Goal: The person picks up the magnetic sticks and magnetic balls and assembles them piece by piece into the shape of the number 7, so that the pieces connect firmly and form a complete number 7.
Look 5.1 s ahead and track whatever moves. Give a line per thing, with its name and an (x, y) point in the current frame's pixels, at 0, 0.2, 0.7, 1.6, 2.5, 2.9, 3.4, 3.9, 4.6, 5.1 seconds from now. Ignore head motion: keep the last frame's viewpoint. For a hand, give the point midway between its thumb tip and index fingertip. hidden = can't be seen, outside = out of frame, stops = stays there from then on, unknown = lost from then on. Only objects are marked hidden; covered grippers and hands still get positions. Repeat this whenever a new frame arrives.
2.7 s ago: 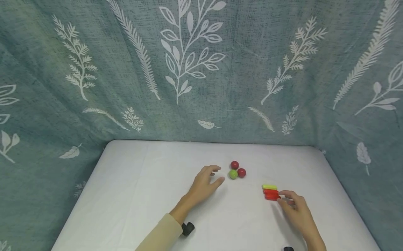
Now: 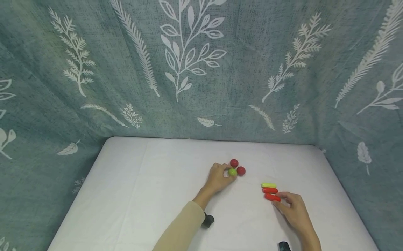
green magnetic ball: (233, 172) (232, 172) (219, 172) (192, 187) (188, 191) stops
red magnetic stick: (273, 198) (273, 198) (262, 192) (231, 192) (216, 191) (211, 191) (206, 191) (203, 192) stops
left hand: (237, 170) (236, 170) (224, 170) (198, 183) (195, 188) stops
right hand: (277, 196) (277, 195) (266, 189) (236, 190) (222, 190) (218, 189) (213, 189) (209, 190) stops

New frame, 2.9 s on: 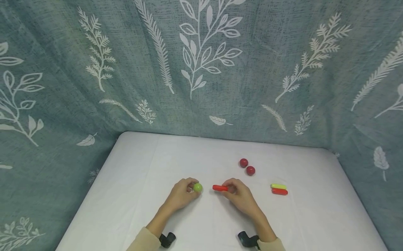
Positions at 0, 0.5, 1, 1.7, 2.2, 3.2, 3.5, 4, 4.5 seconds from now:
red magnetic stick: (220, 188) (215, 188) (212, 189) stops
right hand: (227, 187) (222, 187) (218, 187) (216, 188) (216, 188) (247, 173) (254, 168) stops

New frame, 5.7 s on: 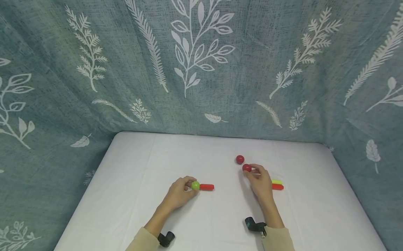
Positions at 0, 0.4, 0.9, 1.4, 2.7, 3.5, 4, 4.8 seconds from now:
red magnetic ball: (247, 169) (241, 174) (232, 181) (224, 186) (218, 187) stops
right hand: (250, 166) (245, 172) (236, 179) (228, 184) (223, 185) (223, 185) (231, 183) (274, 183)

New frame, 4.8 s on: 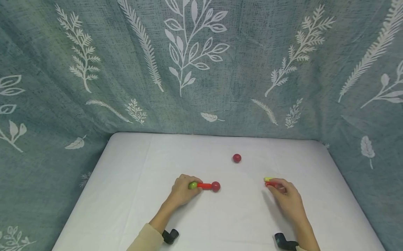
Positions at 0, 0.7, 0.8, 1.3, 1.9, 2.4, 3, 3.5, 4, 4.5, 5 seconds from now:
red magnetic stick: (272, 185) (273, 184) (273, 185) (273, 187) (272, 188) (258, 188) (242, 190) (230, 195) (218, 202) (214, 202) (212, 199)
right hand: (271, 180) (277, 182) (277, 183) (276, 185) (273, 186) (260, 186) (244, 187) (233, 193) (223, 201) (218, 201) (217, 198)

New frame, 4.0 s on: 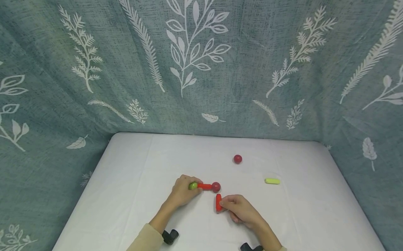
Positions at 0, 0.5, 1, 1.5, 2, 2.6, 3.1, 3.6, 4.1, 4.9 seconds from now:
right hand: (223, 202) (219, 202) (217, 199) (217, 199) (216, 198) (216, 199) (224, 197) (259, 184) (276, 177) (274, 179)

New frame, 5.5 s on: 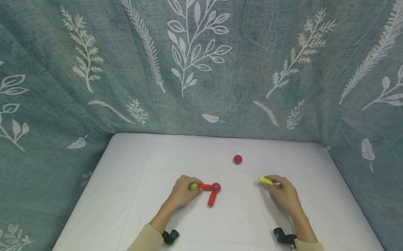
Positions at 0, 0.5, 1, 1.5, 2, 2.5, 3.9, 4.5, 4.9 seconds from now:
yellow magnetic stick: (266, 181) (249, 188) (235, 197) (218, 208) (212, 213) (207, 216) stops
right hand: (267, 178) (251, 186) (237, 195) (223, 207) (216, 212) (211, 216) (213, 216) stops

